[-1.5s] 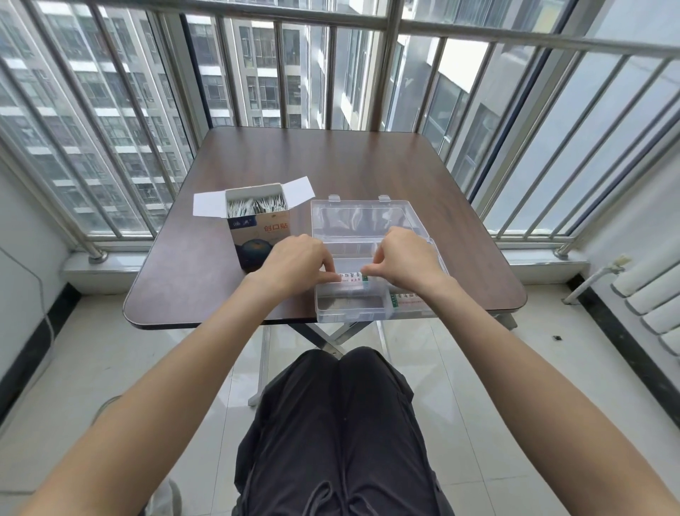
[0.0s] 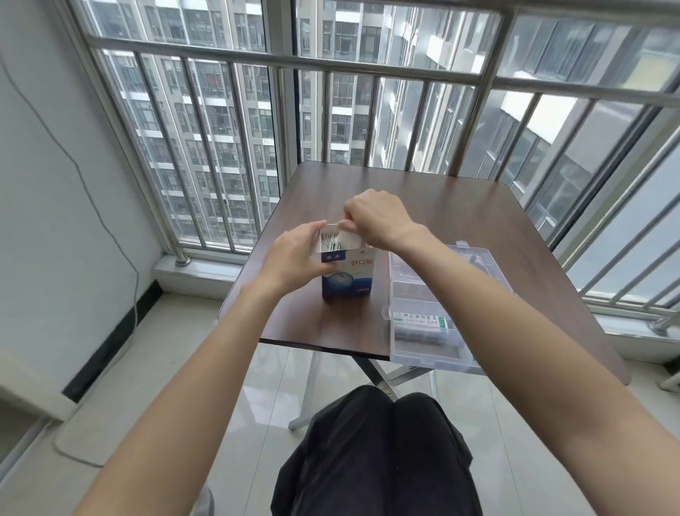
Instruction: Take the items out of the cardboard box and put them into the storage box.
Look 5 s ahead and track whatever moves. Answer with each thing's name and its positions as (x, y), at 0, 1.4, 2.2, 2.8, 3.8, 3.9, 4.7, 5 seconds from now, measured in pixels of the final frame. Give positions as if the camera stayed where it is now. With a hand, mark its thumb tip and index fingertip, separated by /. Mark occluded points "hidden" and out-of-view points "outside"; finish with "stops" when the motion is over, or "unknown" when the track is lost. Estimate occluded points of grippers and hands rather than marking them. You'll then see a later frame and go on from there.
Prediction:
bunch of wrapped adhesive bandages: hidden (351, 222) (395, 192) (442, 287) (387, 301) (387, 302) (390, 305) (393, 303)
left hand: (342, 264)/(324, 218) (342, 265)/(326, 217) (396, 205)/(386, 197) (445, 298)/(439, 300) (381, 291)/(377, 303) (380, 293)/(377, 303) (384, 296)/(382, 304) (389, 295)/(386, 302)
right hand: (338, 219)/(355, 219) (346, 197)/(343, 198) (410, 175)/(408, 171) (450, 282)/(457, 273) (444, 280)/(436, 269) (438, 292)/(432, 283) (440, 269)/(434, 264) (429, 284)/(428, 283)

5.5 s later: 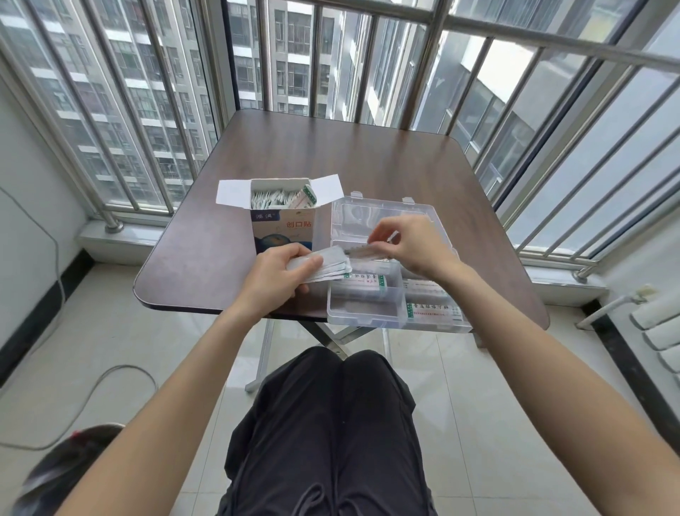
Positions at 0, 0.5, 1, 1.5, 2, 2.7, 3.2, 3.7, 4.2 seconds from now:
bunch of wrapped adhesive bandages: (326, 264) (333, 260) (354, 256) (365, 244) (367, 228) (345, 244) (339, 241) (353, 238) (355, 233)
left hand: (318, 255)/(316, 262) (330, 250)/(323, 261) (355, 246)/(351, 257) (368, 243)/(352, 248) (370, 231)/(357, 238) (332, 236)/(333, 241) (325, 227)/(329, 230) (342, 224)/(344, 224) (343, 225)/(347, 224)
right hand: (371, 243)/(370, 241) (352, 238)/(350, 235) (373, 255)/(366, 241) (379, 244)/(373, 249) (373, 239)/(372, 209) (390, 224)/(386, 221) (372, 255)/(371, 253) (380, 260)/(378, 262) (372, 257)/(378, 238)

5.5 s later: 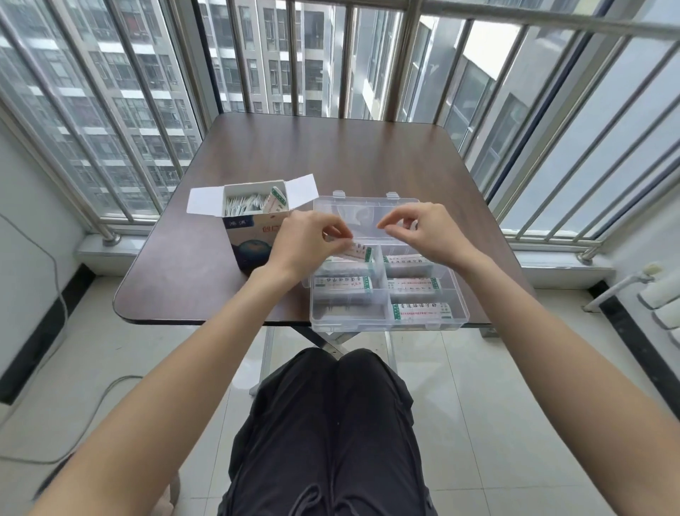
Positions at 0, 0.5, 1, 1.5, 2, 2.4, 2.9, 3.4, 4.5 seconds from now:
bunch of wrapped adhesive bandages: (348, 253) (346, 263) (351, 261) (355, 263) (352, 265) (350, 268) stops
left hand: (353, 240)/(350, 237) (345, 252)/(340, 245) (346, 260)/(341, 255) (353, 260)/(347, 253) (347, 257)/(342, 252) (348, 258)/(336, 249) (333, 228)/(328, 231) (339, 250)/(331, 261) (252, 224)/(232, 177)
right hand: (383, 227)/(378, 229) (353, 252)/(363, 250) (361, 253)/(371, 247) (374, 244)/(379, 250) (363, 255)/(369, 253) (361, 259)/(363, 256) (359, 220)/(358, 226) (350, 244)/(357, 267) (246, 199)/(228, 198)

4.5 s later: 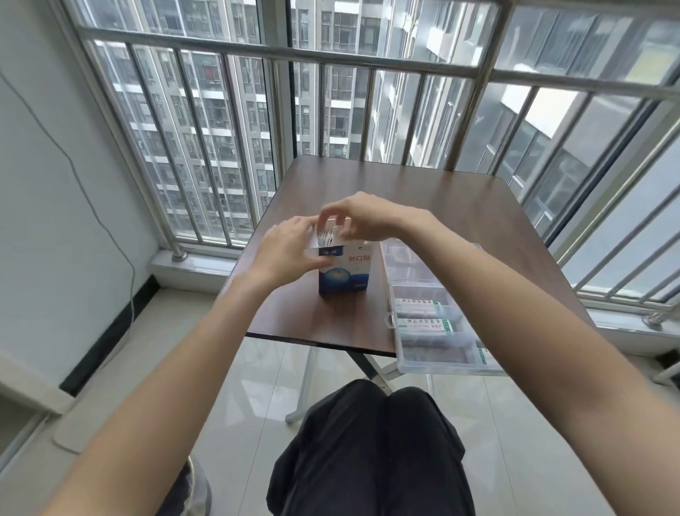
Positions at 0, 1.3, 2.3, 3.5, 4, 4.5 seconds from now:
bunch of wrapped adhesive bandages: hidden (356, 180) (431, 294) (428, 306) (423, 313) (430, 335)
left hand: (337, 256)/(322, 214) (355, 196)/(357, 187) (436, 298)/(437, 292) (433, 314)/(434, 301) (417, 305)/(425, 309) (446, 319)/(429, 319)
right hand: (335, 234)/(320, 232) (360, 164)/(356, 161) (463, 304)/(468, 286) (456, 317)/(458, 309) (449, 330)/(444, 332) (449, 337)/(455, 339)

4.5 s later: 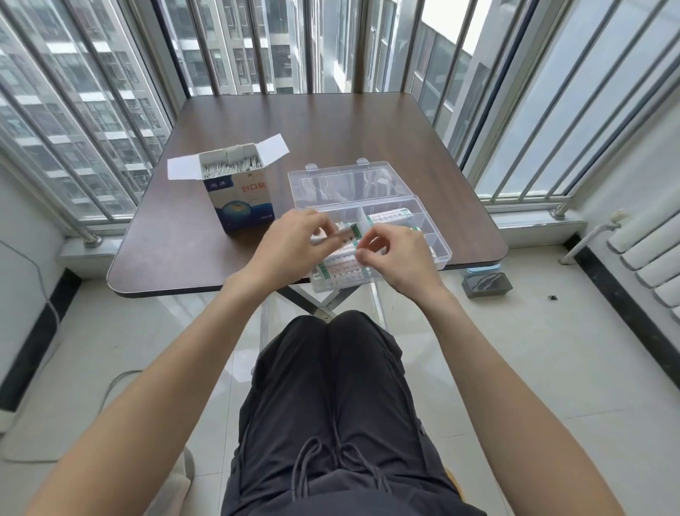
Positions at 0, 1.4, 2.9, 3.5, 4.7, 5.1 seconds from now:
bunch of wrapped adhesive bandages: (338, 253) (342, 269) stops
bunch of wrapped adhesive bandages: hidden hidden hidden (230, 155) (298, 181) (344, 223)
left hand: (346, 233)/(333, 238) (343, 272)/(326, 263) (233, 194)/(208, 148) (235, 191)/(206, 145) (302, 196)/(308, 191) (343, 229)/(348, 228)
right hand: (355, 251)/(360, 251) (374, 245)/(363, 249) (233, 169)/(229, 170) (208, 141)/(234, 143) (312, 173)/(317, 159) (358, 217)/(360, 198)

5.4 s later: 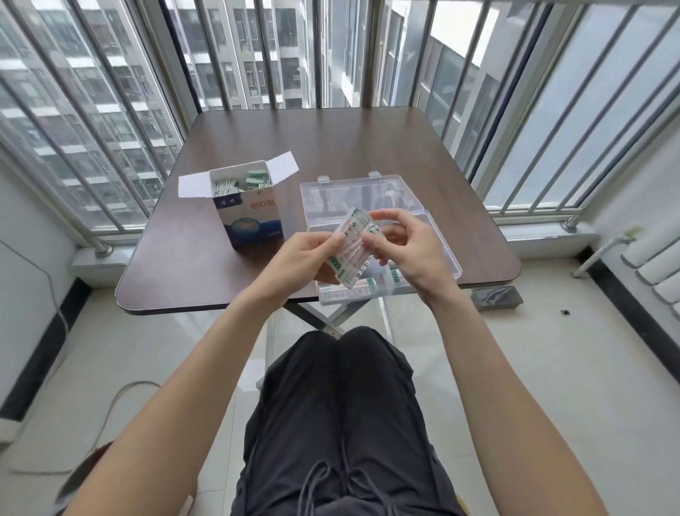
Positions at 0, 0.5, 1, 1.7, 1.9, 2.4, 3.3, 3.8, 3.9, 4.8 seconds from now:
bunch of wrapped adhesive bandages: (353, 246) (328, 231) (321, 229) (341, 240) (345, 277) (345, 284) (347, 286) stops
left hand: (347, 237)/(357, 245) (310, 231)/(322, 229) (318, 241)/(315, 234) (330, 239)/(333, 242) (337, 257)/(338, 252) (347, 271)/(342, 272) (358, 285)/(336, 273) (297, 227)/(287, 225) (260, 204)/(246, 180) (244, 205)/(218, 160)
right hand: (362, 236)/(367, 217) (359, 232)/(360, 225) (347, 268)/(355, 267) (357, 244)/(366, 239) (368, 261)/(372, 259) (358, 261)/(365, 268) (367, 258)/(368, 267) (323, 217)/(314, 218) (291, 190)/(281, 190) (244, 153)/(240, 155)

